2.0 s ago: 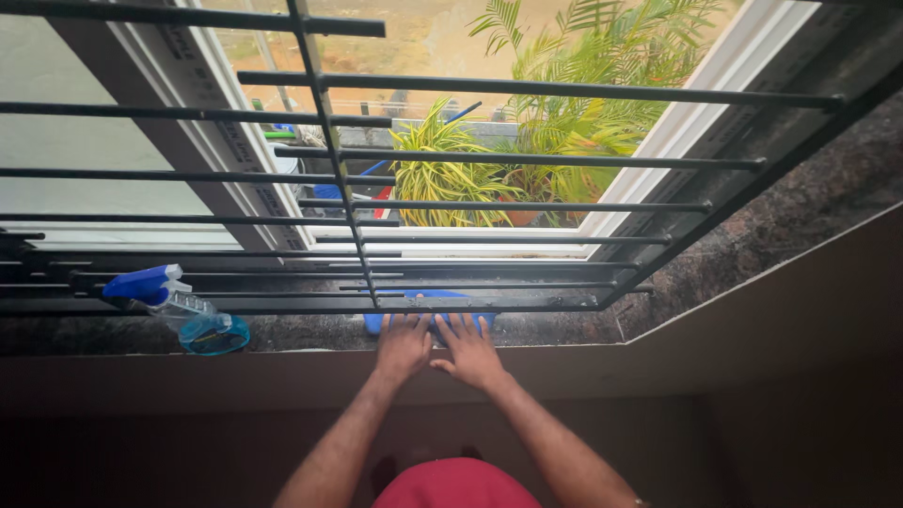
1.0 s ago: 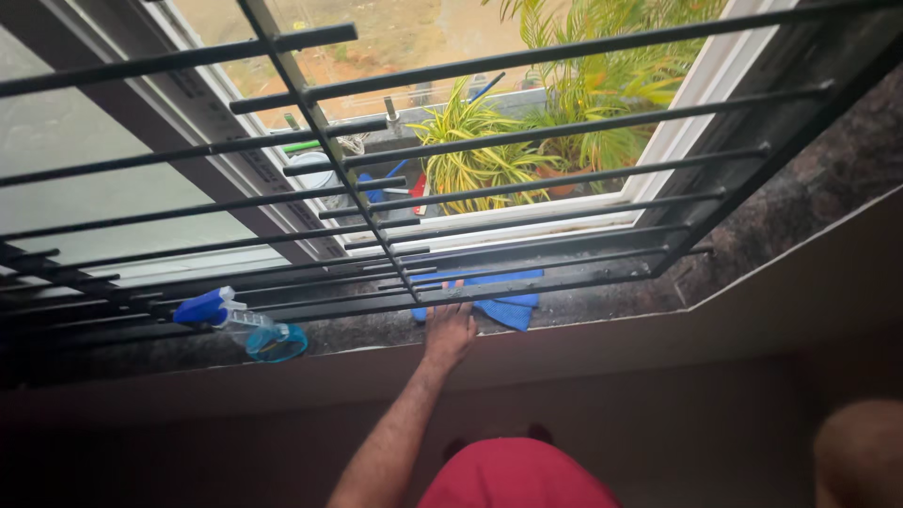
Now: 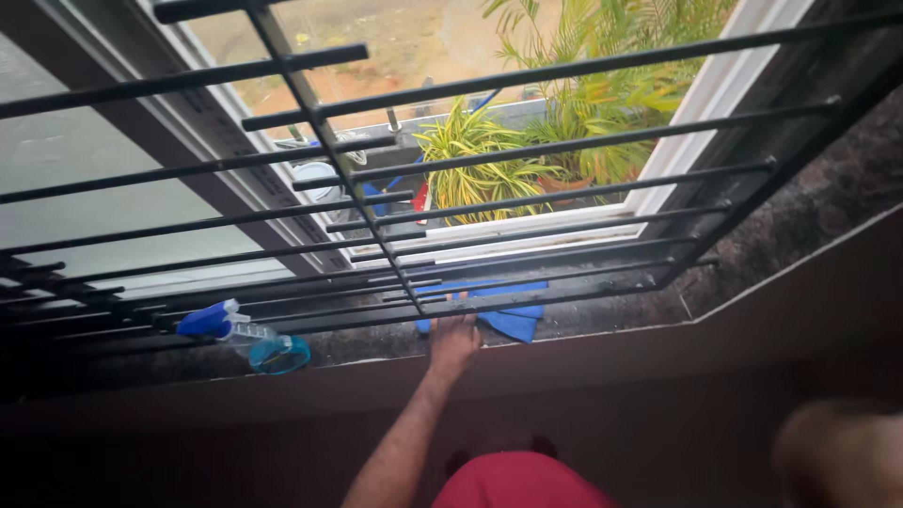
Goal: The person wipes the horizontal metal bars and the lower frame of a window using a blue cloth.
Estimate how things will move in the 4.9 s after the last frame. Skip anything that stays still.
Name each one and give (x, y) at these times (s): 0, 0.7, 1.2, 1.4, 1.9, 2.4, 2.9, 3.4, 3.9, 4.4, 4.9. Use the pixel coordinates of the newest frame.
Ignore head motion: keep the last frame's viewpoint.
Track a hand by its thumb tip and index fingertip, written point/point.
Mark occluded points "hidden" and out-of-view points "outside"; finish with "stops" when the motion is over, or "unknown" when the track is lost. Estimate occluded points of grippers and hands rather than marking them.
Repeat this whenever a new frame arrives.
blue cleaning cloth: (491, 306) (491, 286) (492, 301) (491, 281) (490, 294) (490, 277) (504, 309) (514, 286) (522, 308) (528, 282) (562, 298)
left hand: (474, 331)/(472, 304) (481, 313)/(481, 286) (486, 335)/(485, 306) (483, 319)/(481, 296) (486, 329)/(483, 301) (480, 306)/(475, 276) (509, 331)/(503, 300) (521, 320)/(514, 290) (528, 334)/(522, 303) (536, 310)/(528, 281) (577, 327)/(562, 295)
right hand: (561, 280)/(541, 253) (490, 328)/(489, 294) (493, 350)/(497, 306) (489, 333)/(492, 288) (493, 336)/(494, 298) (485, 326)/(484, 277) (513, 353)/(512, 300) (527, 334)/(522, 286) (532, 351)/(535, 302) (536, 322)/(534, 275) (577, 344)/(574, 294)

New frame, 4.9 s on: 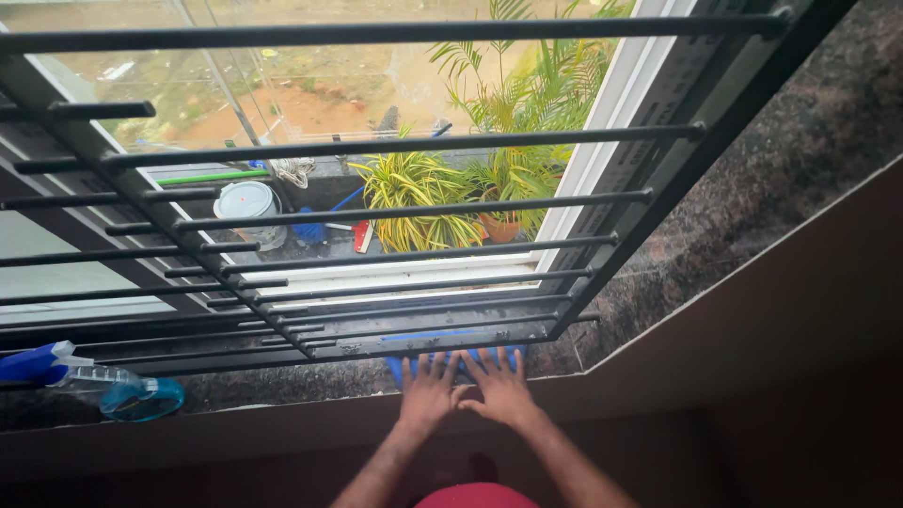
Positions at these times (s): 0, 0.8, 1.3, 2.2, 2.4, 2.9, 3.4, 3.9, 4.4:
blue cleaning cloth: (453, 357) (479, 333) (487, 324) (505, 307) (504, 305) (486, 320) (463, 327) (449, 327) (424, 331)
left hand: (465, 389)/(453, 354) (489, 368)/(482, 336) (493, 351)/(497, 318) (518, 336)/(526, 308) (520, 333)/(523, 308) (495, 360)/(498, 333) (464, 365)/(463, 336) (451, 367)/(450, 342) (426, 374)/(422, 347)
right hand: (461, 408)/(465, 354) (483, 386)/(493, 339) (493, 355)/(499, 319) (522, 333)/(534, 303) (522, 337)/(533, 305) (498, 366)/(512, 328) (464, 375)/(474, 330) (452, 379)/(458, 332) (425, 391)/(436, 341)

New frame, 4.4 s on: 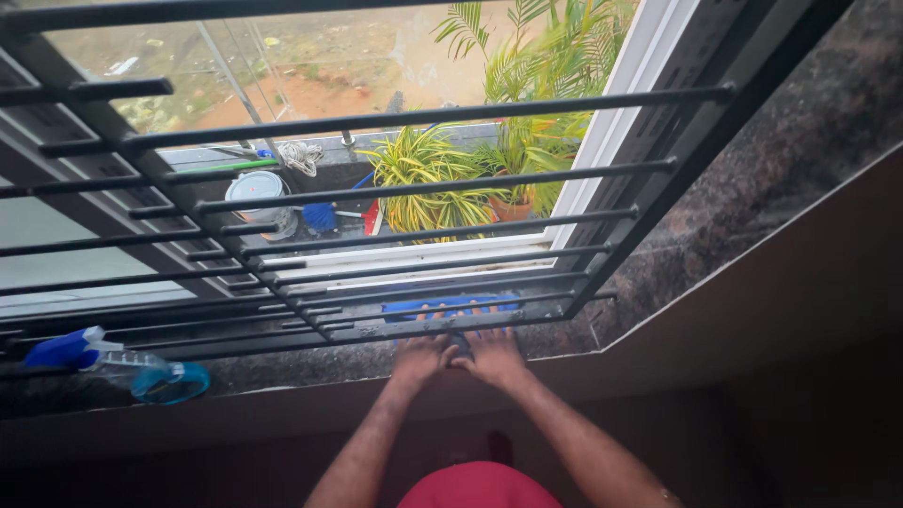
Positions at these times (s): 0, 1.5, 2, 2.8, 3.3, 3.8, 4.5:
blue cleaning cloth: (451, 309) (431, 343) (521, 291) (532, 290) (481, 297) (406, 303) (443, 296)
left hand: (455, 349)/(450, 324) (417, 337)/(423, 307) (372, 305)/(360, 286) (361, 305)/(352, 311) (356, 292)/(345, 308) (353, 293)/(343, 306) (343, 285)/(340, 305)
right hand: (455, 365)/(463, 318) (425, 387)/(435, 337) (505, 304)/(529, 264) (519, 304)/(539, 274) (466, 310)/(492, 275) (400, 329)/(413, 278) (431, 313)/(454, 272)

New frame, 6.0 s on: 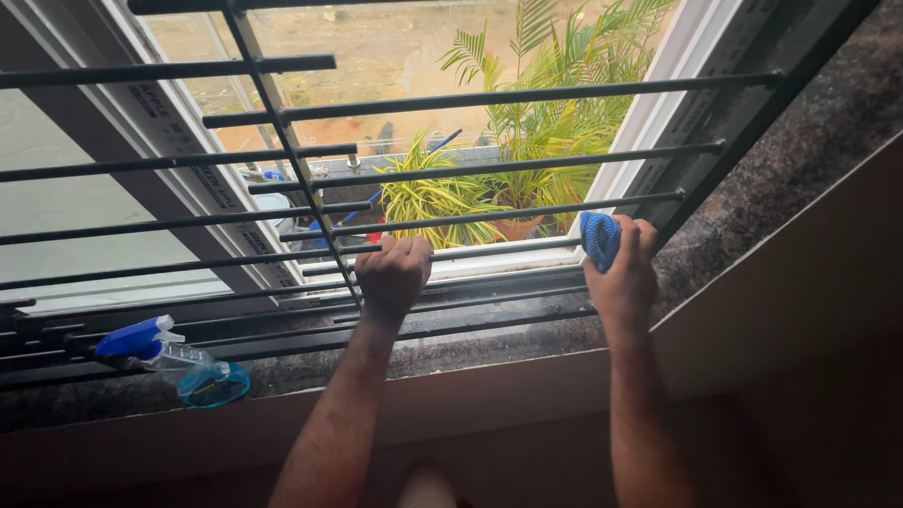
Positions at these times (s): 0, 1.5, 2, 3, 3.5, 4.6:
blue cleaning cloth: (601, 240) (444, 253) (536, 243) (416, 262) (364, 267) (383, 271)
left hand: (419, 243)/(415, 262) (424, 246)/(415, 256) (427, 270)/(421, 263) (318, 281)/(312, 270) stops
right hand: (587, 258)/(615, 220) (435, 272)/(454, 233) (539, 248)/(553, 223) (425, 281)/(427, 242) (386, 284)/(382, 249) (403, 288)/(392, 249)

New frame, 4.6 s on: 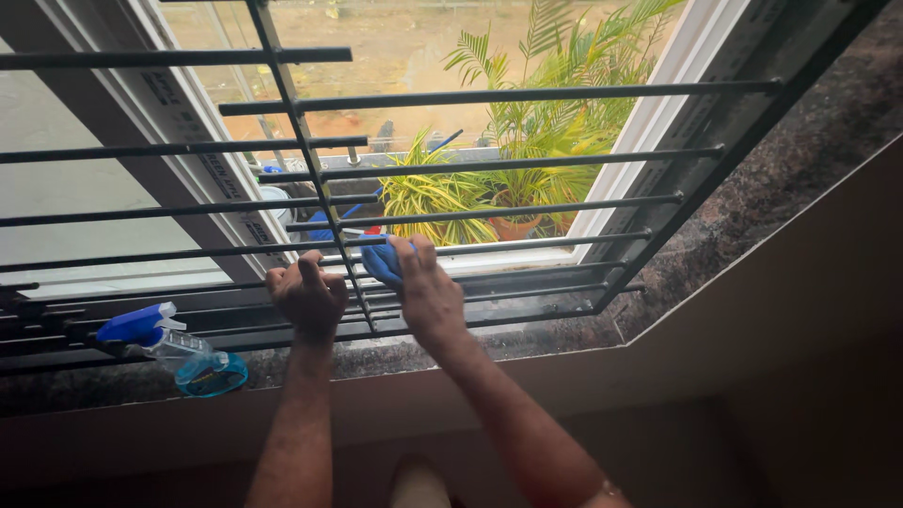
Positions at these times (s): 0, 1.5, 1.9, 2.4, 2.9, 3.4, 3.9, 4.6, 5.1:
blue cleaning cloth: (384, 262) (520, 282) (543, 277) (520, 277) (574, 270) (514, 275) (510, 272) (448, 291) (389, 297)
left hand: (322, 268)/(317, 256) (322, 278)/(316, 257) (322, 275)/(316, 252) (325, 271)/(323, 252) (327, 270)/(324, 254) (323, 274)/(315, 253) (359, 288)/(346, 281) (356, 285)/(354, 291) (361, 287)/(356, 290)
right hand: (403, 280)/(395, 241) (514, 294)/(532, 265) (543, 290)/(556, 260) (518, 291)/(532, 261) (566, 280)/(586, 251) (508, 297)/(526, 259) (491, 287)/(521, 251) (462, 302)/(456, 264) (406, 305)/(399, 270)

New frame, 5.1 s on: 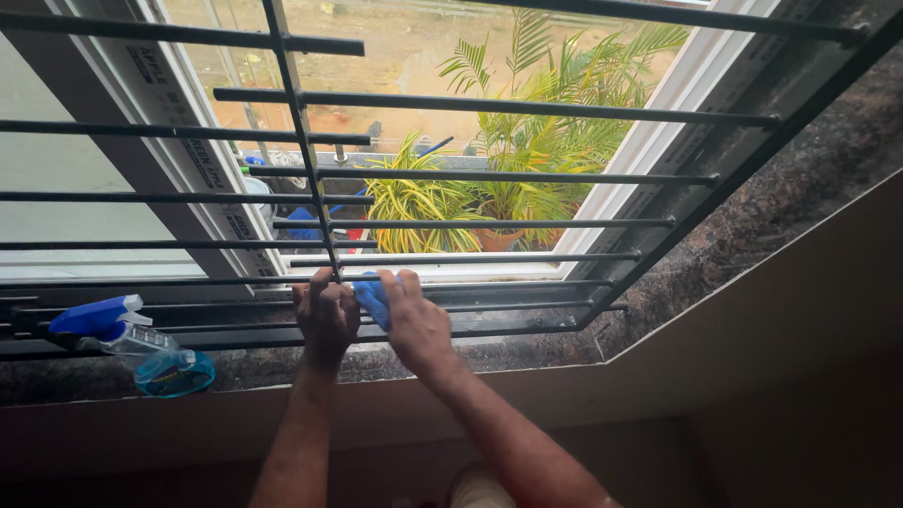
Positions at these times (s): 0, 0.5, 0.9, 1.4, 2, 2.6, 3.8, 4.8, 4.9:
blue cleaning cloth: (374, 298) (364, 295) (415, 294) (392, 295) (374, 297) (404, 286) (520, 285) (567, 280) (566, 277)
left hand: (345, 286)/(340, 289) (343, 286)/(337, 290) (340, 286)/(337, 287) (344, 286)/(342, 284) (338, 288)/(337, 287) (341, 287)/(342, 280) (342, 285)/(343, 281) (358, 290)/(346, 278) (365, 291)/(346, 278)
right hand: (391, 306)/(385, 270) (381, 305)/(379, 270) (423, 299)/(426, 267) (404, 305)/(402, 268) (386, 304)/(385, 272) (415, 301)/(417, 266) (526, 300)/(530, 263) (572, 296)/(579, 260) (568, 295)/(578, 260)

